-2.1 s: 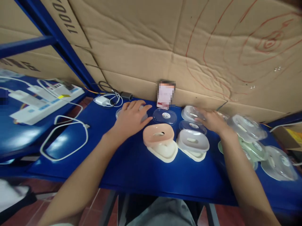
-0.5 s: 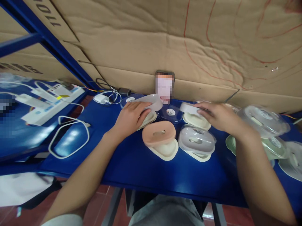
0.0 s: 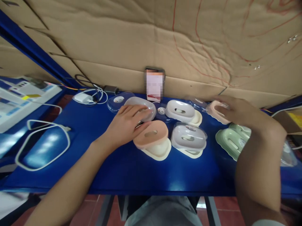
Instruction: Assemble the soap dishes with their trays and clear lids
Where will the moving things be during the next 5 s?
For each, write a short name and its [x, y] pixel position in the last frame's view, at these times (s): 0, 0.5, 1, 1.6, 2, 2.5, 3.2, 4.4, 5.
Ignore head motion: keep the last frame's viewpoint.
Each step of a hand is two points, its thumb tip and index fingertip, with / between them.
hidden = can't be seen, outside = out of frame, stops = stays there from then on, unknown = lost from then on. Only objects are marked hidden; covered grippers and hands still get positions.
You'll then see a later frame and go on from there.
gray soap tray: [141, 109] [133, 112] [123, 117] stops
gray soap tray: [242, 115] [239, 113] [160, 129] [154, 118] [150, 112] [180, 95] [168, 105] stops
clear lid: [241, 110] [235, 107] [170, 125] [201, 107] stops
cream soap dish base: hidden hidden [142, 133] [139, 121] [134, 117] [132, 93] [129, 97] [127, 100] [127, 100]
green soap tray: [243, 132] [243, 132] [243, 132] [243, 132] [243, 132] [243, 132] [246, 133] [80, 80] [159, 85]
clear lid: [259, 137] [259, 137] [259, 137] [259, 137] [259, 137] [259, 137] [249, 131] [123, 108] hidden
cream soap dish base: hidden hidden hidden hidden hidden hidden hidden [86, 88] [127, 99]
left hand: [149, 121]/[153, 113] [147, 118]/[145, 115] [168, 156]/[148, 108] [157, 131]/[144, 97] [154, 133]/[141, 92] [131, 105]/[115, 81] [124, 101]/[120, 95] [71, 75]/[50, 64] [125, 103]/[115, 80]
right hand: [216, 104]/[210, 98] [225, 113]/[239, 95] [158, 152]/[161, 92] [162, 134]/[153, 112] [157, 132]/[148, 116] [187, 106]/[182, 101] [229, 141]/[230, 124] [122, 108]/[124, 90] [169, 96]/[167, 99]

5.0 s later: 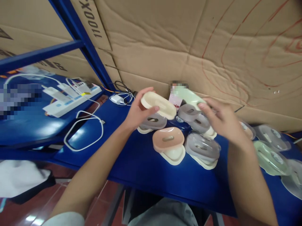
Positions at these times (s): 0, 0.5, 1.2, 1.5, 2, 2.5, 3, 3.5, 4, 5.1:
green soap tray: [190, 97] [204, 109] stops
cream soap dish base: [159, 105] [154, 99] stops
pink soap tray: [246, 131] [246, 131] [246, 131] [246, 131] [235, 135] [241, 126] [248, 127] stops
clear lid: [248, 129] [246, 125] [245, 121] [215, 109] [210, 107] stops
green soap tray: [270, 158] [270, 158] [270, 158] [270, 158] [270, 158] [270, 158] [270, 158] [270, 158] [257, 162] [240, 130]
clear lid: [274, 157] [274, 157] [274, 157] [274, 157] [274, 157] [274, 157] [263, 163] [242, 143] [245, 145] [245, 145]
gray soap tray: [294, 179] [294, 179] [294, 179] [294, 179] [294, 179] [294, 179] [294, 179] [294, 179] [294, 179] outside
clear lid: [297, 176] [297, 176] [297, 176] [297, 176] [297, 176] [297, 176] [297, 176] [297, 176] [297, 176] outside
left hand: [159, 108]/[151, 89] [151, 104]/[147, 96] [173, 124]/[176, 121] [172, 124]/[174, 122] [173, 126]/[173, 125] [172, 125]/[173, 125] [174, 127]/[173, 127] [172, 126]/[173, 127] [173, 127]/[173, 128] [182, 142]/[185, 143]
right hand: [197, 107]/[192, 109] [223, 115]/[218, 106] [253, 126]/[248, 122] [221, 116]/[218, 108] [229, 139]/[229, 136] [242, 133]/[238, 127] [256, 168]/[264, 154] [230, 147]/[232, 133] [259, 171]/[254, 163] [292, 179]/outside

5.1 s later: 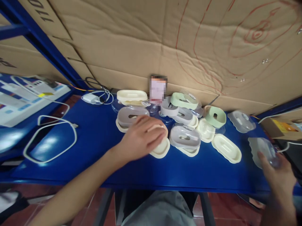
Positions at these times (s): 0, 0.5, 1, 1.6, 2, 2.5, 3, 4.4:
gray soap tray: [262, 153] [169, 174] [143, 166] [130, 147] [125, 131] [134, 122] [133, 124] [133, 124]
clear lid: [266, 151] [178, 169] [182, 139] [187, 137] stops
cream soap dish base: hidden [148, 183] [127, 176] [128, 161] [121, 155] [108, 156] [144, 121] [153, 113]
gray soap tray: [242, 122] [242, 122] [242, 122] [242, 122] [242, 122] [242, 122] [242, 122] [211, 161]
clear lid: [244, 119] [244, 119] [244, 119] [244, 119] [244, 119] [244, 119] [244, 119] [217, 158]
left hand: [161, 135]/[164, 135] [183, 209]/[184, 162] [147, 182]/[148, 158] [133, 172]/[132, 152] [123, 161]/[119, 143] [107, 162]/[106, 145] [122, 159]/[116, 138] [215, 214]/[182, 149]
right hand: [256, 152]/[272, 150] [184, 207]/[184, 157] [163, 160]/[159, 137] [150, 149]/[144, 147] [130, 157]/[127, 143] [123, 143]/[129, 126] [148, 139]/[143, 132] [224, 176]/[226, 159]

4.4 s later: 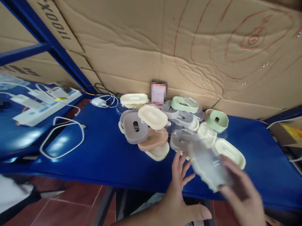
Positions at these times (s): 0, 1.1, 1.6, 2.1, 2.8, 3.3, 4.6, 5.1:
clear lid: hidden hidden hidden hidden hidden hidden [189, 147] [178, 175]
gray soap tray: [209, 166] [117, 168] [132, 97] [136, 97] stops
cream soap dish base: [203, 176] [112, 183] [103, 169] [109, 169] [174, 174] [179, 177] [178, 174] hidden
lavender soap tray: [183, 142] [183, 142] [183, 142] [183, 142] [183, 142] [191, 147] [178, 176] [177, 178]
left hand: [207, 221]/[179, 152] [112, 197]/[117, 151] [101, 175]/[88, 155] [105, 192]/[101, 150] [165, 195]/[169, 182] [169, 191]/[172, 178] [173, 193]/[170, 166] [172, 198]/[172, 165]
right hand: [222, 182]/[225, 164] [118, 203]/[109, 176] [124, 103]/[131, 101] [118, 205]/[114, 179] [189, 187]/[183, 174] [197, 161]/[193, 154] [198, 162]/[198, 148] [190, 193]/[186, 180]

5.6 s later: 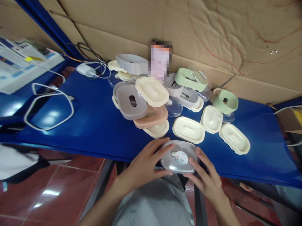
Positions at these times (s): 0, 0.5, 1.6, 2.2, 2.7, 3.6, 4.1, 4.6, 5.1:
clear lid: [179, 156] [261, 136] [264, 132] stops
green soap tray: [226, 101] [226, 101] [227, 100] [183, 152] [184, 146] [184, 146] [182, 140] [183, 142] [230, 122]
clear lid: [228, 117] [228, 117] [228, 117] [228, 117] [228, 117] [188, 147] [185, 139] [186, 141] [236, 122]
lavender soap tray: [178, 158] [258, 137] [262, 134] stops
cream soap dish base: [189, 130] [189, 130] [183, 149] [174, 136] [184, 146] [183, 143] [181, 139] [181, 141] hidden
left hand: [171, 171]/[175, 144] [173, 164]/[179, 147] [169, 159]/[175, 158] [173, 160]/[177, 155] [174, 158]/[177, 152] [171, 158]/[174, 141] [172, 158]/[172, 137] [170, 153]/[173, 137] [169, 153]/[173, 139]
right hand: [188, 170]/[189, 160] [243, 149]/[275, 145] [226, 115]/[225, 106] [201, 167]/[191, 158] [218, 135]/[217, 122] [194, 164]/[191, 149] [188, 157]/[182, 145] [189, 157]/[186, 141] [225, 135]/[242, 121]

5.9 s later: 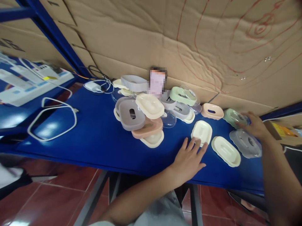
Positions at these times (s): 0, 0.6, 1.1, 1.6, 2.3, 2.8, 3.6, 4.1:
pink soap tray: [212, 112] [211, 115] [177, 149] [176, 153] [174, 151] [177, 154] [208, 125] [215, 121]
cream soap dish base: [201, 133] [179, 155] [171, 160] hidden hidden [176, 165] [203, 133] [211, 129]
cream soap dish base: [226, 151] [226, 151] [226, 151] [226, 151] [226, 151] [226, 151] [226, 151] [197, 149]
clear lid: [169, 120] [169, 120] [169, 120] [169, 120] [182, 134] [178, 154] [210, 122] [218, 118]
left hand: [206, 163]/[207, 144] [168, 167]/[170, 163] [167, 164]/[170, 149] [170, 169]/[171, 157] [167, 164]/[168, 156] [168, 165]/[169, 150] [166, 162]/[170, 154] [145, 152]/[154, 146]
right hand: [236, 120]/[240, 115] [211, 123]/[211, 119] [182, 165]/[175, 157] [186, 166]/[179, 157] [190, 144]/[188, 131] [188, 171]/[185, 157] [206, 140]/[209, 127] [194, 160]/[195, 147]

